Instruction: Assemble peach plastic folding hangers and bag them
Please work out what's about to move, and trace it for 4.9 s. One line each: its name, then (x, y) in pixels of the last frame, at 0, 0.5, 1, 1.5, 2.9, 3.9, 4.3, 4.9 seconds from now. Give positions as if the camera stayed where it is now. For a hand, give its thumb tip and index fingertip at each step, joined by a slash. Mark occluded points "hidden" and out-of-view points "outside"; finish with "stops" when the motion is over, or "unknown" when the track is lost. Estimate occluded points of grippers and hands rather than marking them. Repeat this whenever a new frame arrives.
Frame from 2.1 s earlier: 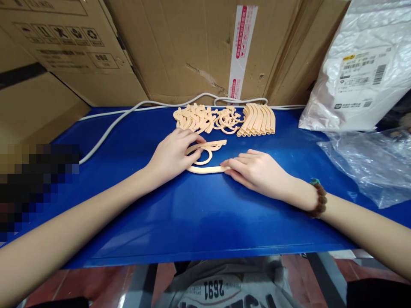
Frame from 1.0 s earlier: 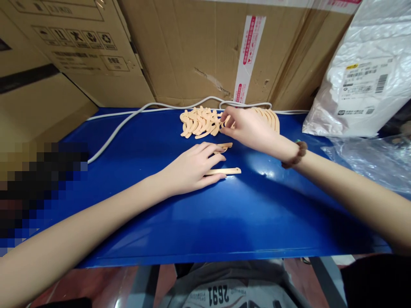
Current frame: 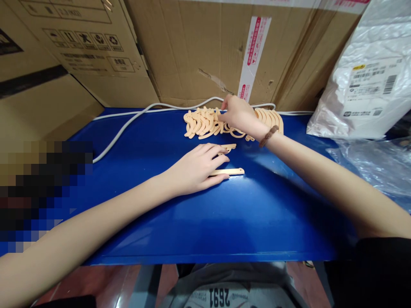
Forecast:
peach plastic folding hanger: (222, 161) (222, 160) (221, 161) (222, 163) (228, 154) (229, 155) stops
small peach hanger arm extension: hidden (259, 115) (266, 152) (256, 159) (250, 154) (252, 158) stops
left hand: (228, 176)/(228, 165) (229, 176)/(228, 165) (229, 177)/(234, 152) (228, 177)/(228, 163) (229, 165)/(227, 164) (231, 168)/(229, 167) (229, 167)/(231, 167) (229, 167)/(235, 164)
right hand: (222, 117)/(222, 110) (256, 123)/(250, 113) (261, 155)/(265, 162) (255, 162)/(259, 172) (247, 155)/(245, 158) (244, 162)/(242, 160) (245, 163)/(244, 159) (245, 164)/(241, 155)

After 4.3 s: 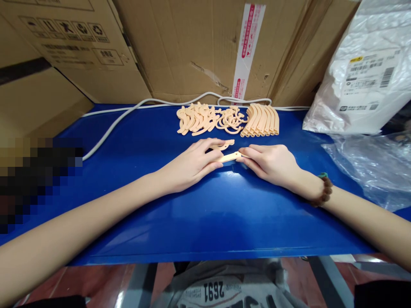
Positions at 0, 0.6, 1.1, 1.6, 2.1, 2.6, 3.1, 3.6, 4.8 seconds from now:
peach plastic folding hanger: (222, 152) (223, 153) (223, 154) (223, 154) (223, 155) (225, 157) (226, 159) (226, 159) (214, 167)
small peach hanger arm extension: (245, 156) (245, 156) (245, 157) (246, 158) (248, 160) (250, 162) (252, 164) (251, 165) (253, 179)
left hand: (223, 164)/(225, 163) (222, 163)/(229, 161) (223, 164)/(227, 163) (222, 165)/(226, 163) (222, 166)/(224, 165) (224, 168)/(226, 168) (224, 170)/(229, 168) (225, 170)/(225, 172) (221, 166)/(226, 150)
right hand: (239, 159)/(239, 155) (239, 160)/(236, 151) (239, 160)/(234, 154) (238, 161)/(234, 156) (239, 161)/(235, 156) (236, 166)/(237, 160) (236, 168)/(250, 167) (236, 169)/(251, 168) (237, 199)/(238, 175)

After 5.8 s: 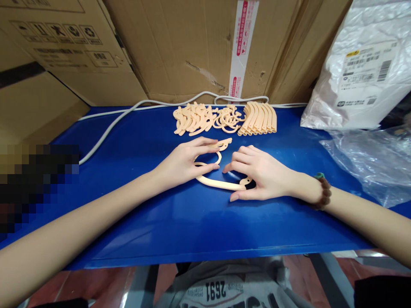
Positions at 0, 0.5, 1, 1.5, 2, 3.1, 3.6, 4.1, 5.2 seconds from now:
peach plastic folding hanger: (212, 168) (212, 168) (211, 167) (210, 167) (211, 167) (215, 161) (215, 160) (216, 160) (224, 161)
small peach hanger arm extension: (248, 180) (247, 181) (246, 168) (243, 172) (229, 176) (224, 168) (224, 165) (224, 164) (230, 166)
left hand: (219, 166)/(224, 150) (217, 166)/(221, 150) (217, 164)/(220, 150) (215, 163)/(221, 150) (216, 158)/(217, 144) (209, 148)/(218, 145) (204, 154)/(220, 151) (204, 153)/(219, 151) (208, 159)/(225, 144)
right hand: (230, 203)/(227, 175) (229, 202)/(225, 173) (231, 172)/(236, 156) (228, 200)/(231, 163) (230, 209)/(222, 179) (239, 168)/(225, 161) (240, 162)/(225, 151) (239, 160)/(226, 152) (238, 160)/(228, 152)

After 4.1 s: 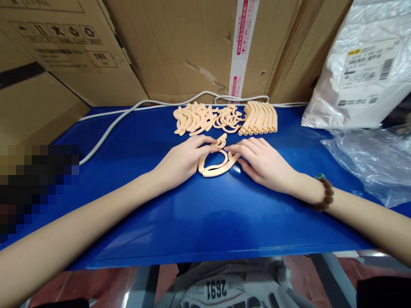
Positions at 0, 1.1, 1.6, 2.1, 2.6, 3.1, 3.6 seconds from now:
peach plastic folding hanger: (216, 160) (224, 161) (224, 166) (220, 164) (219, 164) (221, 163) (187, 156)
small peach hanger arm extension: (225, 164) (231, 166) (234, 160) (223, 151) (216, 152) (221, 152) (187, 148)
left hand: (205, 153)/(220, 150) (208, 159)/(225, 143) (217, 178)/(230, 147) (225, 183)/(225, 142) (226, 183)/(225, 148) (225, 179)/(221, 149) (178, 169)/(187, 145)
right hand: (240, 159)/(226, 152) (238, 160)/(229, 152) (229, 187)/(224, 153) (231, 185)/(216, 162) (231, 194)/(216, 167) (232, 171)/(224, 154) (233, 170)/(226, 157)

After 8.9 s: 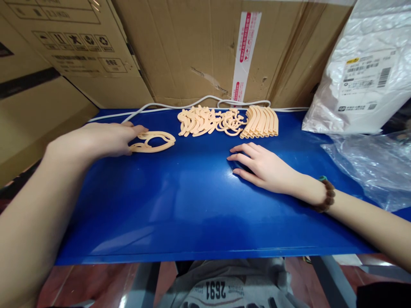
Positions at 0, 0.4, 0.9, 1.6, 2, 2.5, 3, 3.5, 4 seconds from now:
left hand: (125, 145)/(147, 132) (129, 147)/(145, 129) (216, 162)/(223, 149) (223, 170)/(230, 157) (225, 171)/(226, 152) (223, 172)/(226, 154) (224, 171)/(226, 154) (223, 160)/(226, 153) (223, 160)/(226, 153)
right hand: (234, 171)/(229, 161) (234, 172)/(229, 161) (234, 172)/(228, 161) (235, 170)/(228, 159) (239, 171)/(230, 162) (238, 177)/(229, 170) (235, 171)/(228, 162) (237, 120)/(239, 123) (228, 121)/(232, 125)

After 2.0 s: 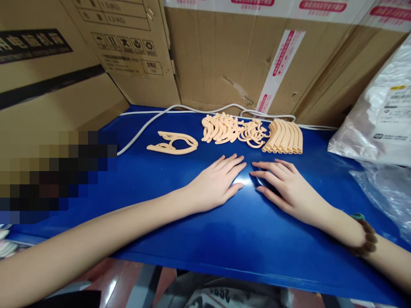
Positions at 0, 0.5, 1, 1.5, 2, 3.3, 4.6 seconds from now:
peach plastic hanger hook: hidden hidden hidden hidden (255, 132) (244, 176) (244, 180)
left hand: (244, 184)/(246, 163) (243, 185)/(246, 166) (244, 184)/(246, 167) (244, 173)/(245, 165) (243, 172)/(245, 165) (243, 166)/(237, 178) (243, 168)/(237, 181)
right hand: (259, 187)/(250, 175) (258, 193)/(248, 184) (256, 186)/(248, 175) (262, 133)/(262, 136) (250, 133)/(253, 136) (264, 177)/(260, 170) (295, 140)/(302, 136)

